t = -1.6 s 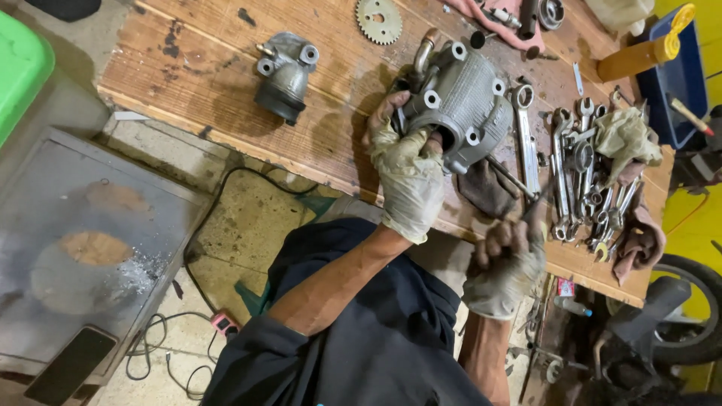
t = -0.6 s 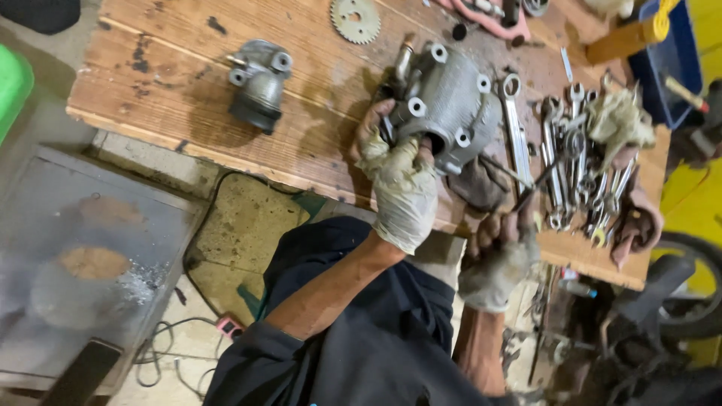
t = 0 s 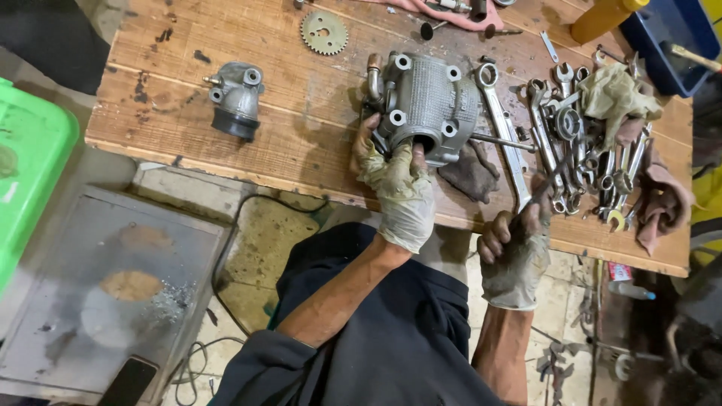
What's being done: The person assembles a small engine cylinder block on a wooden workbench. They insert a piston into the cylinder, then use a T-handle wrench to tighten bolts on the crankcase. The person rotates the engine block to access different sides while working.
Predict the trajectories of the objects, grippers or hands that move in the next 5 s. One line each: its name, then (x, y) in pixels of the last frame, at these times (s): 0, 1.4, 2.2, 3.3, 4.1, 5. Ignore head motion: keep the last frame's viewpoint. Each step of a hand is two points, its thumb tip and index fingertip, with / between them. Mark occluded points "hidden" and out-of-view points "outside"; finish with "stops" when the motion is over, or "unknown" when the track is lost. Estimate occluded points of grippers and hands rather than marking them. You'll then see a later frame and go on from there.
dark ring wrench: (544, 187) (542, 180) (582, 158) (501, 158) (502, 166) (549, 188)
left hand: (418, 139)/(408, 133) (430, 139)/(405, 125) (411, 142)/(392, 113) (421, 136)/(409, 141) (415, 134)/(390, 116) (411, 145)/(399, 128)
right hand: (545, 203)/(521, 189) (534, 195)/(535, 182) (544, 181)/(531, 195) (485, 198)/(482, 210) (492, 209)/(479, 213) (536, 226)/(543, 206)

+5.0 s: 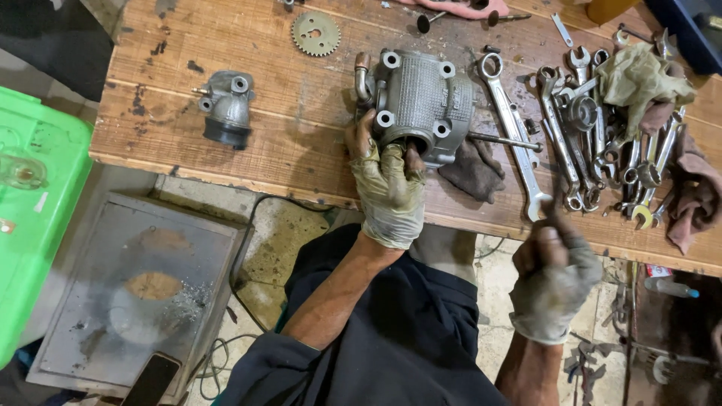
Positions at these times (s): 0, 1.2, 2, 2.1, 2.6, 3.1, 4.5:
gray metal engine cylinder head: (419, 101) (418, 93) (418, 97) (420, 96) (419, 96) (423, 87) (432, 84)
dark ring wrench: (556, 186) (554, 156) (520, 163) (564, 167) (595, 161) (586, 125) (572, 96)
long steel bolt: (504, 141) (504, 141) (504, 141) (504, 141) (504, 141) (496, 149) (509, 120)
left hand: (403, 146)/(391, 129) (408, 133)/(397, 134) (406, 137)/(399, 136) (406, 138)/(399, 135) (407, 135)/(397, 134) (411, 133)/(388, 107) (433, 131)/(407, 130)
right hand: (542, 228)/(550, 206) (538, 198)/(563, 171) (516, 197)/(535, 171) (533, 194)/(557, 169) (543, 194)/(566, 174) (540, 159)/(539, 152) (557, 106)/(545, 129)

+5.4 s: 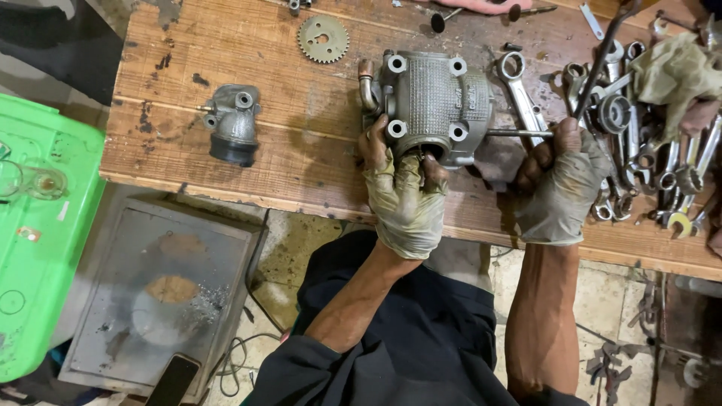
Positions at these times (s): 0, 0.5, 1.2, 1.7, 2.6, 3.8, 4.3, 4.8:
dark ring wrench: (598, 62) (584, 130) (462, 199) (458, 192) (462, 206) (599, 180) (626, 179) (640, 175)
left hand: (420, 157)/(406, 143) (430, 151)/(420, 163) (414, 153)/(402, 127) (414, 156)/(401, 126) (417, 161)/(401, 127) (415, 155)/(413, 134) (415, 150)/(403, 127) (434, 149)/(425, 151)
right hand: (573, 118)/(560, 143) (569, 180)/(560, 162) (491, 273)/(501, 241) (511, 280)/(484, 229) (498, 253)/(479, 223) (584, 228)/(592, 193) (585, 215)/(597, 183) (589, 206)/(610, 170)

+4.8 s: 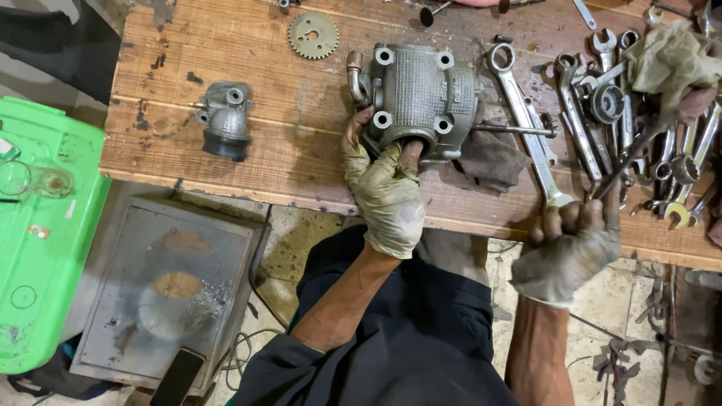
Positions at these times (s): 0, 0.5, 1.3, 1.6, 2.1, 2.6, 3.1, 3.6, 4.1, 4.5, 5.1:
dark ring wrench: (626, 160) (640, 151) (557, 147) (622, 162) (604, 150) (575, 159) (566, 163) (573, 167) (573, 170) (563, 161) (540, 132)
left hand: (419, 138)/(411, 141) (421, 141)/(406, 144) (422, 137)/(404, 139) (415, 139)/(403, 141) (408, 145)/(407, 149) (410, 150)/(407, 154) (407, 152)/(372, 121) (391, 154)/(370, 118) (407, 158)/(393, 128) (406, 147)/(399, 138) (406, 146)/(387, 125)
right hand: (575, 193)/(598, 157) (582, 188)/(599, 168) (561, 201)/(571, 173) (589, 205)/(571, 196) (568, 195)/(555, 191) (546, 209)/(534, 199) (536, 213)/(529, 205) (541, 221)/(533, 208) (543, 221)/(532, 207) (553, 208)/(550, 185) (547, 187)/(553, 168)

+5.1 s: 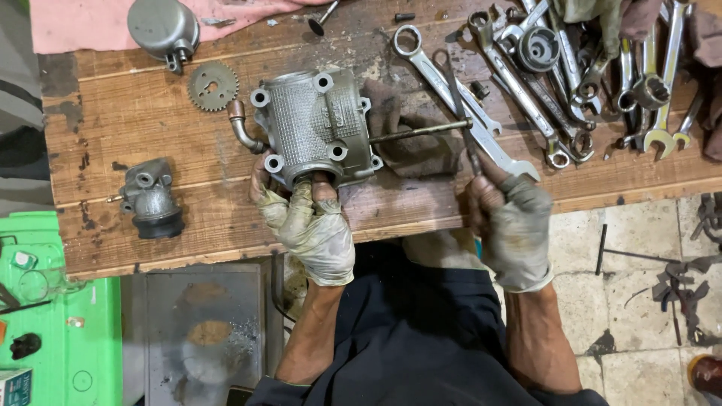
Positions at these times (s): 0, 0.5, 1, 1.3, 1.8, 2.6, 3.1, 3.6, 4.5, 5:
gray metal engine cylinder head: (308, 126) (301, 123) (312, 128) (313, 127) (312, 133) (308, 137) (292, 142) (300, 138) (309, 132) (311, 133)
dark ring wrench: (460, 115) (471, 113) (504, 146) (552, 149) (522, 93) (500, 126) (463, 160) (475, 139) (503, 139) (539, 160)
left hand: (320, 177)/(293, 164) (316, 176)/(305, 171) (326, 176)/(288, 169) (318, 165)/(306, 166) (319, 167)/(311, 164) (319, 181)/(285, 164) (307, 186)/(262, 164) (325, 186)/(272, 162) (327, 172)/(311, 170) (313, 182)/(310, 185)
right hand: (483, 171)/(487, 148) (480, 173)/(486, 146) (500, 181)/(505, 157) (506, 175)/(500, 174) (505, 161)/(501, 151) (489, 188)/(482, 177) (470, 195)/(462, 179) (476, 189)/(473, 168) (491, 198)/(480, 187) (517, 219)/(502, 199)

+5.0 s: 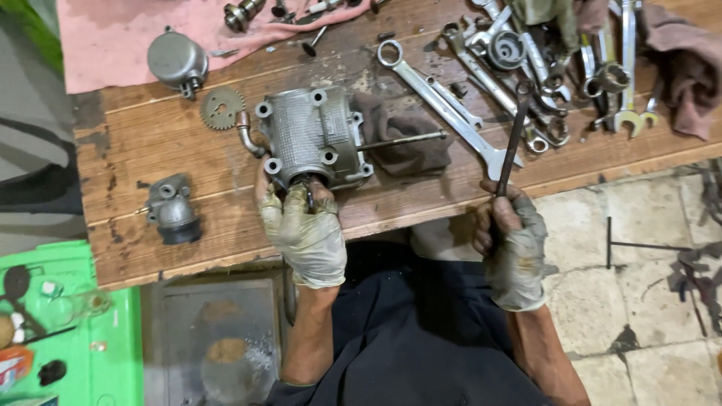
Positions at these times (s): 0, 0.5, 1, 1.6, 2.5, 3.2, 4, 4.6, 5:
gray metal engine cylinder head: (307, 135) (308, 135) (313, 135) (322, 128) stops
dark ring wrench: (513, 141) (502, 166) (498, 159) (532, 155) (449, 130) (538, 153) (569, 136) (437, 137) hidden
left hand: (312, 179)/(310, 181) (313, 183)/(307, 181) (274, 188)/(279, 184) (387, 159)/(293, 145) (376, 156)/(283, 139) (377, 154)/(283, 140) (373, 155)/(284, 140) (377, 157)/(286, 143) (368, 154)/(283, 143)
right hand: (499, 196)/(485, 181) (491, 211)/(483, 203) (491, 215)/(483, 197) (501, 183)/(494, 173) (508, 173)/(490, 208) (530, 178)/(492, 217) (498, 184)/(498, 166) (501, 184)/(488, 184) (472, 193)/(460, 174)

